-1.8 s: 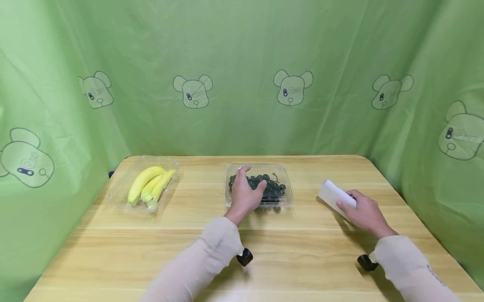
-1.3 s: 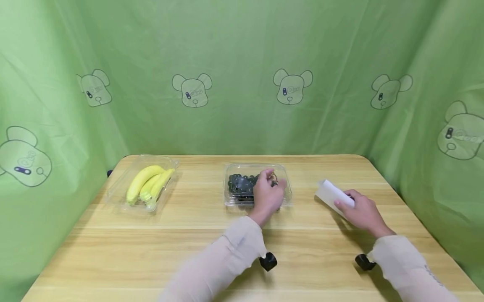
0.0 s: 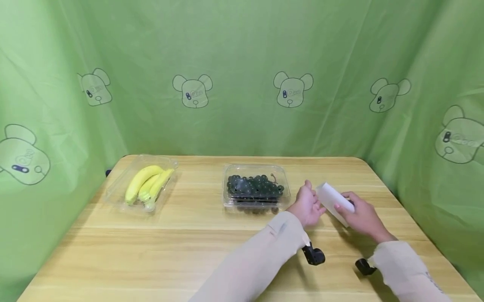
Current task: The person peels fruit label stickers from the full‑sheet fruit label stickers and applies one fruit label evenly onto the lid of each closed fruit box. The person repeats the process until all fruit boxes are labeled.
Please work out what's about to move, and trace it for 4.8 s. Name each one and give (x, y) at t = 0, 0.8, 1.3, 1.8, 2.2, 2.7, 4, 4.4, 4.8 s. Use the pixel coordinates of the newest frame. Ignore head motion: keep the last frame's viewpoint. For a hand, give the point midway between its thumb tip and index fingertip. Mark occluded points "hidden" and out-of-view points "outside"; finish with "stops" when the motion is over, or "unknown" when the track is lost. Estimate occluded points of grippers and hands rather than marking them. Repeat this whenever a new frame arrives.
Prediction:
white sticker backing sheet: (334, 201) (332, 205) (333, 205) (332, 203) (333, 204) (335, 208) (336, 213) stops
left hand: (323, 187) (333, 197) stops

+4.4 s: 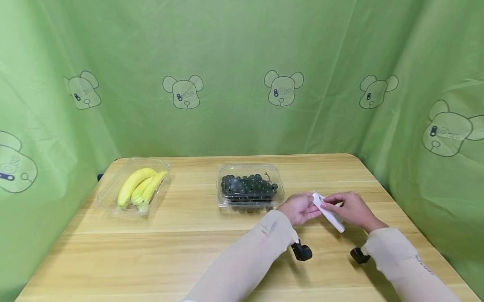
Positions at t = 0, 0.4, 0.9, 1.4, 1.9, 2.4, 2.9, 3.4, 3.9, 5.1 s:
right hand: (333, 203) (333, 203) (334, 202) (335, 201) (335, 202) (337, 200) (338, 199) (339, 197) (340, 196) (345, 192)

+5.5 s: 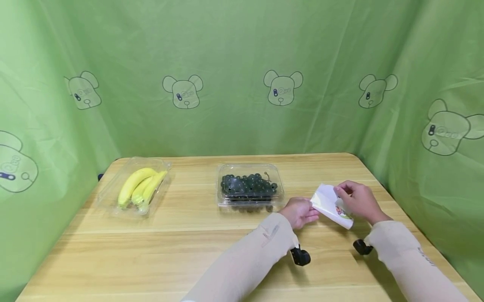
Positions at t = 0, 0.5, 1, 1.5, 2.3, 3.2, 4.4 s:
oval fruit label sticker: (328, 191) (331, 188) (332, 187) (335, 186) (338, 184) stops
right hand: (346, 188) (349, 184) (351, 183) (354, 181) (358, 179) stops

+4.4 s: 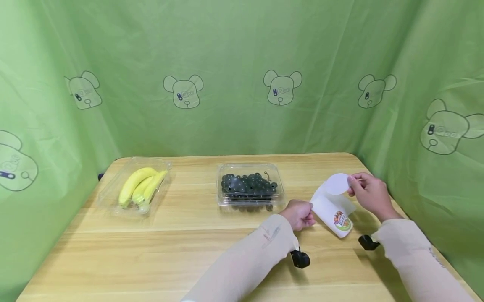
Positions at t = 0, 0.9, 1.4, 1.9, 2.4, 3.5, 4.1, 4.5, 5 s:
white sticker backing sheet: (333, 211) (319, 195) (320, 196) (321, 198) (322, 198) (324, 203) stops
oval fruit label sticker: (338, 184) (336, 185) (335, 186) (334, 186) (334, 186) (330, 180) (327, 182) (330, 187) (324, 189)
left hand: (324, 205) (324, 209) (319, 212) (320, 213) (323, 209) (327, 174) (324, 176) stops
right hand: (359, 178) (357, 180) (356, 180) (355, 182) (355, 181) (349, 183) (348, 183) (351, 177) (345, 182)

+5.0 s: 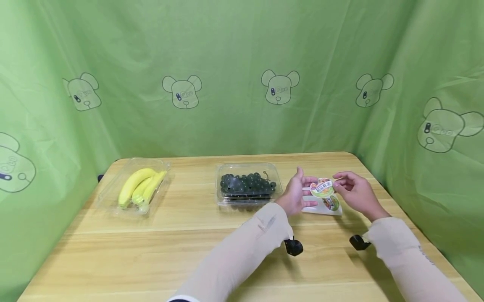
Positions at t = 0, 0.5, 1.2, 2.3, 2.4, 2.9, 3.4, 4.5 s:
oval fruit label sticker: (322, 188) (319, 186) (303, 185) (274, 180) (271, 180) (260, 178) (254, 176) (250, 176)
left hand: (320, 172) (321, 171) (307, 183) (278, 179) (275, 179) (264, 178) (259, 175) (257, 175)
right hand: (344, 180) (340, 182) (322, 182) (294, 179) (291, 178) (279, 175) (275, 174) (268, 175)

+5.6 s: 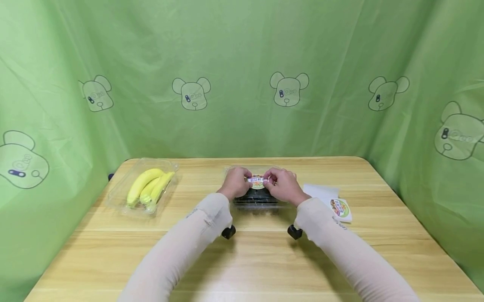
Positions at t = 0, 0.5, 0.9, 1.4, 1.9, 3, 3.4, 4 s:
left hand: (264, 179) (264, 178) (264, 179) (264, 181) (256, 170) (234, 191) stops
right hand: (275, 181) (274, 181) (273, 181) (273, 182) (280, 174) (301, 188) stops

